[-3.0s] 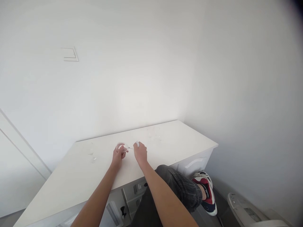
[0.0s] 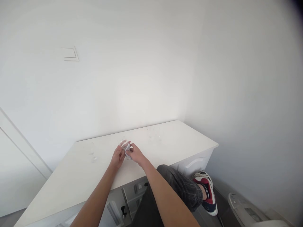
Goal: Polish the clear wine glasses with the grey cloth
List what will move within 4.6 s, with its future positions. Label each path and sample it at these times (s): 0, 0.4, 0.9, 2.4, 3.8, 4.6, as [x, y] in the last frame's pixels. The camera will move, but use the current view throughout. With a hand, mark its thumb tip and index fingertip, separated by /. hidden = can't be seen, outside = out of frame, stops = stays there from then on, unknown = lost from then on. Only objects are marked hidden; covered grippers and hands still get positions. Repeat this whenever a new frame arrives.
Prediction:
right hand: [126, 152]/[128, 149] [128, 152]/[129, 151] [126, 152]/[125, 154] [126, 161]/[124, 157] [129, 165]/[127, 159] [131, 165]/[130, 159]

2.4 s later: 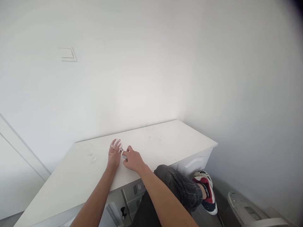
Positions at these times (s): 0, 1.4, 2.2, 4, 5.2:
grey cloth: [124, 156] hidden hidden hidden [134, 158]
clear wine glass: [117, 147] [127, 148] [129, 147] [152, 140] [153, 139]
left hand: [119, 146]/[116, 140] [128, 150]/[126, 142] [127, 149]/[125, 139] [124, 147]/[127, 143] [121, 151]/[123, 152]
right hand: [126, 161]/[123, 157] [128, 166]/[127, 160] [130, 166]/[129, 159] [139, 159]/[144, 151] [138, 149]/[134, 148]

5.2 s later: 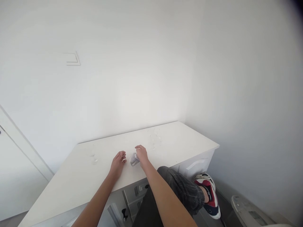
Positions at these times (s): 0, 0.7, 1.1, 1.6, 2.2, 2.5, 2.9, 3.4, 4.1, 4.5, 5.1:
grey cloth: [134, 159] [133, 156] [132, 154] [131, 152] [126, 154] [130, 151] [127, 155] [126, 158] [128, 156] [131, 154] [127, 159]
clear wine glass: [93, 155] [93, 155] [117, 151] [120, 154] [122, 154] [128, 151] [124, 157] [124, 160] [126, 158] [126, 157] [125, 161]
left hand: [121, 152]/[123, 153] [83, 162]/[88, 156] [113, 151]/[115, 150] [124, 153]/[122, 151] [122, 152]/[124, 154] [122, 154]/[119, 149] [119, 162]/[118, 159] [119, 163]/[115, 169] stops

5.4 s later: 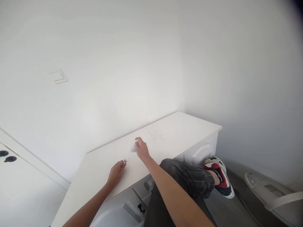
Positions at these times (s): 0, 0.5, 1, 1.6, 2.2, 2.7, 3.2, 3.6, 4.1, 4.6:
grey cloth: [135, 147] [128, 158] [133, 161] [134, 154] [130, 152] [126, 150] [127, 149] [129, 154] [125, 159] [121, 159]
clear wine glass: [129, 156] [127, 160] [130, 162] [128, 157] [127, 157] [123, 155] [124, 157] [128, 158] [122, 160] [119, 162]
left hand: [125, 163]/[123, 168] [124, 164]/[125, 168] [126, 165]/[124, 170] [124, 163]/[122, 169] [124, 163]/[121, 169] [121, 161]/[121, 166] [122, 164]/[124, 166] [125, 164]/[123, 170] [121, 166]/[125, 165] [124, 164]/[126, 162]
right hand: [136, 144]/[133, 141] [127, 163]/[123, 163] [132, 149]/[131, 155] [134, 150]/[134, 149] [132, 152]/[127, 148] [128, 154]/[123, 148] [125, 166]/[120, 166] [130, 151]/[129, 153] [125, 151]/[119, 155] [121, 156]/[117, 154]

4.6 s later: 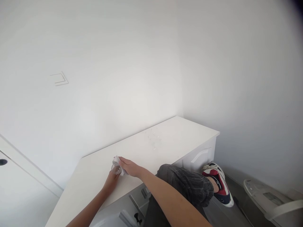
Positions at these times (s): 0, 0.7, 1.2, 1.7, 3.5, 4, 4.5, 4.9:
grey cloth: [118, 164] [124, 162] [122, 154] hidden [118, 171] [119, 177] [119, 173] [127, 155]
left hand: [121, 170]/[123, 167] [121, 169]/[123, 169] [121, 172]/[119, 178] [120, 171]/[121, 173] unknown
right hand: [119, 161]/[114, 158] [126, 151]/[127, 159] [117, 173]/[112, 174] unknown

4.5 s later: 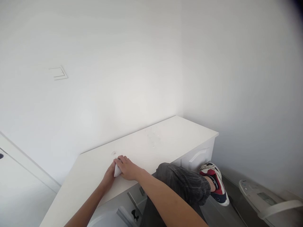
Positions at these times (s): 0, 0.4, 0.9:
grey cloth: [117, 170] [126, 153] [123, 159]
right hand: [121, 173]/[114, 161] [127, 152]/[127, 148] [123, 150]/[119, 156]

